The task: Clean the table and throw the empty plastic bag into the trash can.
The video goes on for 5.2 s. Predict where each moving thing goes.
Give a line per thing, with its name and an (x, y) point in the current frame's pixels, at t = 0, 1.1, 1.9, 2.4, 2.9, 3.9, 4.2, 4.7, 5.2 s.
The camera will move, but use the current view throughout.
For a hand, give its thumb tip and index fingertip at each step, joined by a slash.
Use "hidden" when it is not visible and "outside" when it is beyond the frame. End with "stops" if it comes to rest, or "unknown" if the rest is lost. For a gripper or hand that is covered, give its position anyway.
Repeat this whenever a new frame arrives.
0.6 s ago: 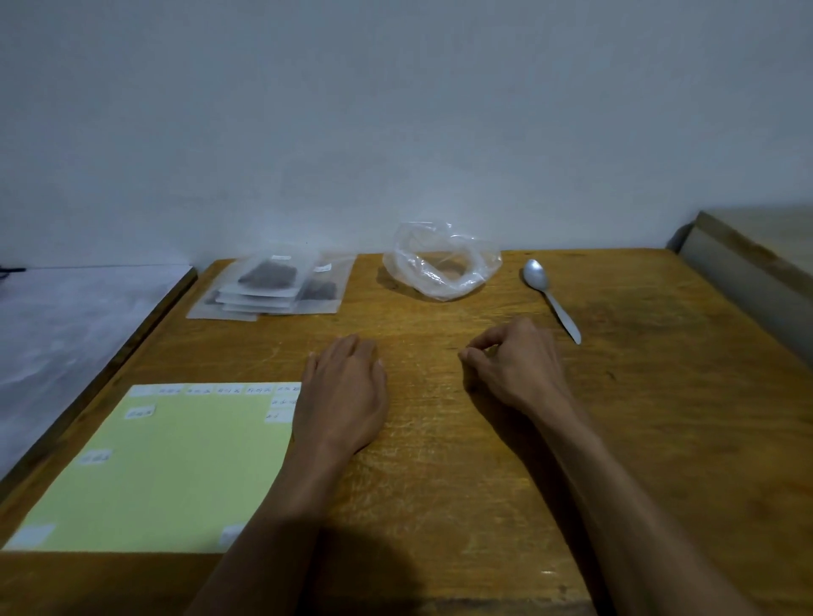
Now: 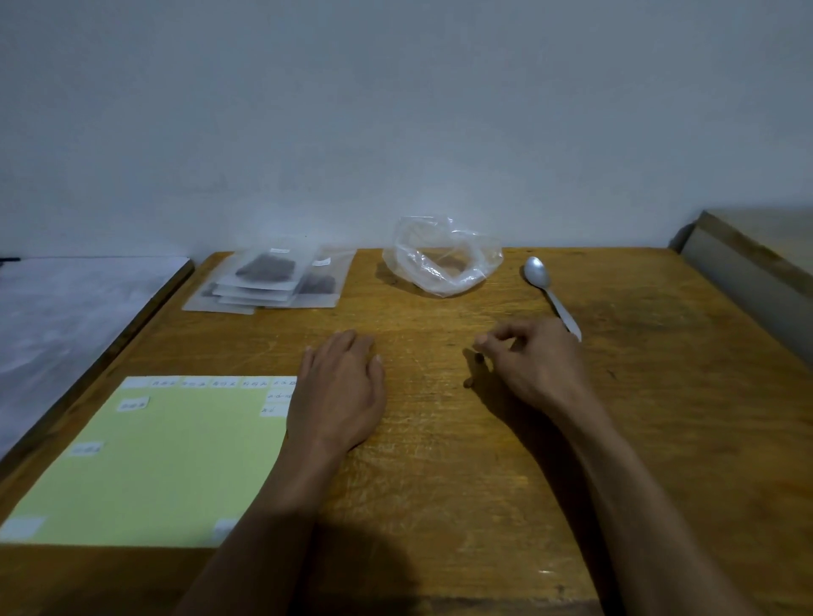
clear empty plastic bag: (441, 257) (441, 257) (441, 257) (441, 257) (441, 257) (441, 257) (435, 261) (677, 351) outside
left hand: (375, 353)/(370, 335) (377, 355)/(371, 338) outside outside outside (454, 269)/(436, 235) (412, 247)/(396, 230) (634, 298)/(609, 308) outside
right hand: (480, 334)/(479, 341) (455, 380)/(467, 382) outside outside outside (516, 304)/(524, 288) (469, 263)/(492, 240) (806, 357)/outside unknown

